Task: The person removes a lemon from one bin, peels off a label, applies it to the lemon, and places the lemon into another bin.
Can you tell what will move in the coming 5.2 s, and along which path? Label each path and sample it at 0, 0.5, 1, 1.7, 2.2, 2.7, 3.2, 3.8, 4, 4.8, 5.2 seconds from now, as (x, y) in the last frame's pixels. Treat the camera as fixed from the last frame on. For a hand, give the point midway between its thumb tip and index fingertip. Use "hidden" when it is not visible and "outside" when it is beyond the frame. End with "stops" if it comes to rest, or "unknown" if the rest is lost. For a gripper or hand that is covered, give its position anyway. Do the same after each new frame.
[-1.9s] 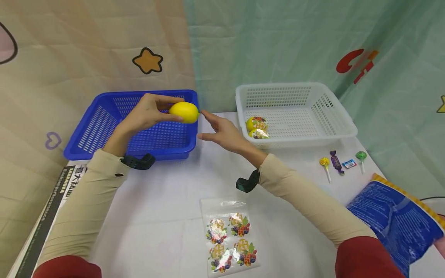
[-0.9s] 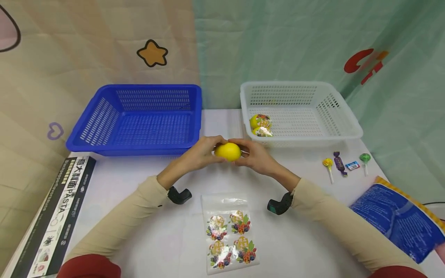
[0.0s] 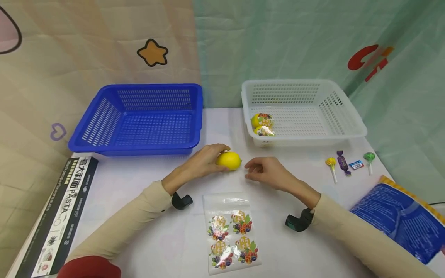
sheet of fruit stickers: (232, 232) (231, 225) (237, 191) (242, 178) (244, 174) (241, 174) (244, 171) (243, 180) (242, 198) (235, 225) (235, 225)
fruit sticker label: (218, 227) (218, 220) (224, 187) (230, 170) (231, 167) (230, 170) (230, 167) (231, 167) (229, 164) (226, 161) (225, 162)
left hand: (228, 160) (230, 157) (225, 161) (235, 169) (236, 164) (231, 163) (232, 163) (230, 163) (227, 162) (221, 155) (221, 157)
right hand: (243, 174) (238, 198) (247, 173) (253, 154) (244, 172) (241, 173) (241, 170) (241, 176) (239, 193) (252, 169) (230, 163)

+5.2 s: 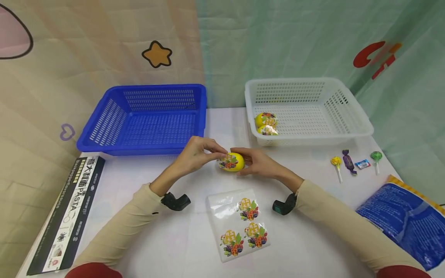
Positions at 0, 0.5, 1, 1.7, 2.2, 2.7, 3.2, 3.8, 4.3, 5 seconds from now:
yellow lemon: (232, 162) (231, 160) (232, 160) (235, 162) (237, 162) (240, 159) (239, 162) (240, 168) (238, 166) (277, 129)
fruit sticker label: (228, 161) (228, 161) (230, 162) (233, 163) (235, 164) (239, 159) (237, 162) (239, 169) (238, 167) (278, 130)
blue snack bag: (405, 219) (405, 219) (405, 219) (405, 219) (405, 219) (405, 219) (405, 219) (405, 219) (391, 237) hidden
left hand: (224, 156) (225, 157) (226, 155) (228, 157) (232, 156) (235, 159) (236, 162) (240, 170) (239, 168) (279, 132)
right hand: (233, 162) (228, 162) (226, 162) (228, 164) (231, 163) (234, 158) (236, 160) (243, 167) (323, 118) unknown

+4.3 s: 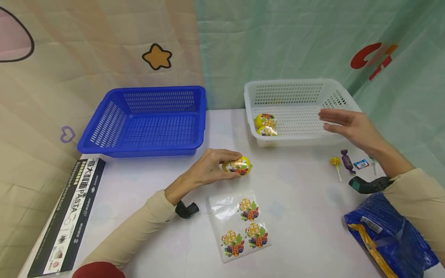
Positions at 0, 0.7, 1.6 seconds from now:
yellow lemon: (238, 166) (276, 129) (287, 129)
fruit sticker label: (238, 168) (277, 130) (290, 129)
left hand: (239, 168) (278, 132) (291, 128)

